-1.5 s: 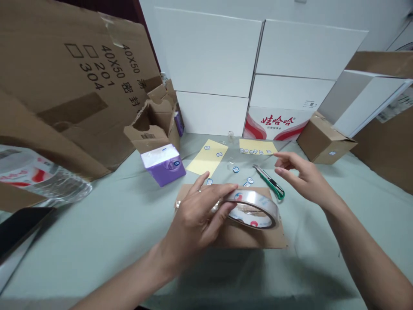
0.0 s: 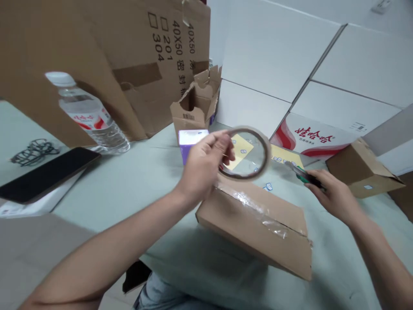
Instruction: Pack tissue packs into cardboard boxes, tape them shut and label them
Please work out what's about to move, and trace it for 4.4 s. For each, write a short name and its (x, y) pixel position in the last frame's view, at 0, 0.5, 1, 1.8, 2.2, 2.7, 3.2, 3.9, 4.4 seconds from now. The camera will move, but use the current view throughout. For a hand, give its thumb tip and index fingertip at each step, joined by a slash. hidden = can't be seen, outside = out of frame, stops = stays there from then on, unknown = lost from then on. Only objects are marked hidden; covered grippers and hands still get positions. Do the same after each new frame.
roll of clear tape: (244, 153) (267, 155) (277, 174) stops
green utility knife: (308, 178) (311, 195) stops
brown cardboard box: (255, 224) (255, 224) (252, 216) (238, 227) (238, 228) (233, 227) (235, 219) (238, 222) (243, 229)
small blue-edged label: hidden hidden hidden (265, 244) (273, 239) hidden hidden hidden hidden
small blue-edged label: hidden hidden hidden hidden hidden hidden hidden (287, 182) (277, 238)
left hand: (230, 133)/(235, 144) (263, 144)/(268, 143) (253, 251)/(285, 207) (192, 234)/(252, 173) (195, 234)/(255, 173) (191, 240)/(251, 180) (198, 230)/(249, 178) (194, 236)/(247, 171) (193, 238)/(243, 171)
right hand: (304, 185)/(298, 175) (284, 163)/(284, 144) (280, 165)/(283, 162) (263, 186)/(264, 181) (293, 238)/(294, 232) (296, 196)/(294, 209) (259, 173)/(261, 168) (290, 185)/(283, 192) (266, 240)/(288, 198)

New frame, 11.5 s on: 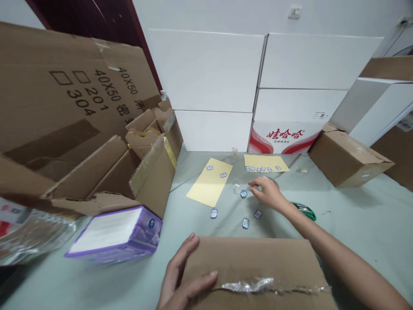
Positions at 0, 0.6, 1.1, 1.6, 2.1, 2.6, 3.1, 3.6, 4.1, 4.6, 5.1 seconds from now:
roll of clear tape: (266, 187) (265, 187) (280, 204) (304, 294) (293, 306) (281, 298) (272, 266) (284, 253) (290, 285) (313, 300) outside
brown cardboard box: hidden hidden (260, 280) (263, 300) stops
right hand: (250, 190)/(249, 189) (273, 193)/(269, 191) (296, 213)/(287, 215) outside outside outside (316, 276)/(294, 257) (314, 292)/(309, 304) outside outside outside

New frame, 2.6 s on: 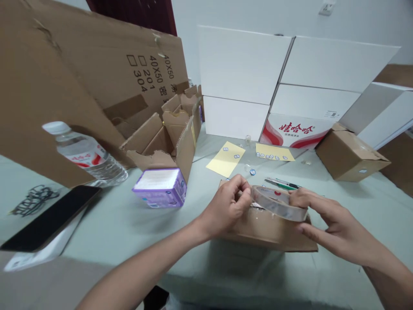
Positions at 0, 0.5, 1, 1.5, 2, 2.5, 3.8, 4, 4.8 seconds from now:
roll of clear tape: (279, 202) (275, 191) (284, 183) (285, 198) (297, 208) (293, 213) (277, 201) (281, 206) (299, 210)
brown cardboard box: (266, 224) (266, 224) (266, 224) (266, 224) (266, 224) (266, 224) (260, 215) (262, 217) (263, 222)
left hand: (254, 191)/(247, 198) (251, 182)/(246, 189) (251, 182)/(248, 183) (253, 195)/(256, 185) (254, 186)/(251, 206) (247, 197)/(244, 204) (256, 237)/(255, 208) (249, 244)/(254, 208) (273, 205)/(283, 196)
right hand: (296, 220)/(294, 222) (302, 202)/(289, 192) (299, 202)/(295, 203) (306, 224)/(310, 207) (311, 224)/(326, 204) (320, 231)/(315, 210) (284, 206)/(267, 190) (289, 208)/(274, 195) (291, 186)/(290, 182)

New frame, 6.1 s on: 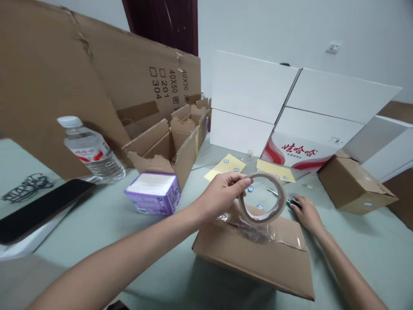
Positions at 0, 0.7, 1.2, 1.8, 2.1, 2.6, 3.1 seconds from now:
roll of clear tape: (261, 199) (275, 198) stops
brown cardboard box: (255, 250) (253, 239) (255, 235) (234, 231) (233, 214) (227, 209) (228, 212)
small blue-edged label: hidden hidden hidden (258, 255) (260, 227) hidden hidden
left hand: (253, 175)/(247, 191) (250, 279)/(262, 230) (231, 251)/(270, 208) (196, 237)/(238, 193) (200, 226)/(226, 177) (189, 224)/(214, 178) (187, 227)/(217, 178)
right hand: (289, 197)/(290, 195) (278, 189)/(281, 187) (279, 184)/(280, 180) (271, 224)/(270, 227) (264, 238)/(267, 231) (254, 196)/(257, 194) (253, 198)/(255, 193)

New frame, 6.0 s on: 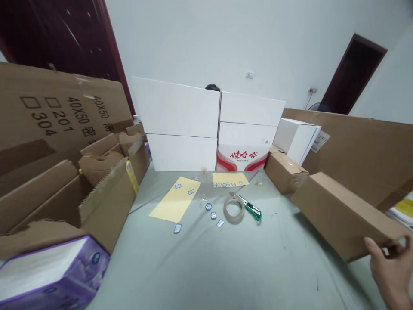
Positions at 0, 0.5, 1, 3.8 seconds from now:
brown cardboard box: hidden (298, 184) (270, 183) hidden
brown cardboard box: (68, 207) (68, 207) (68, 207) (162, 273)
purple tissue pack: (52, 276) (52, 276) outside hidden
left hand: (160, 189)/(146, 167) (85, 259)/outside (50, 304)/(14, 289) (162, 289)/(177, 238)

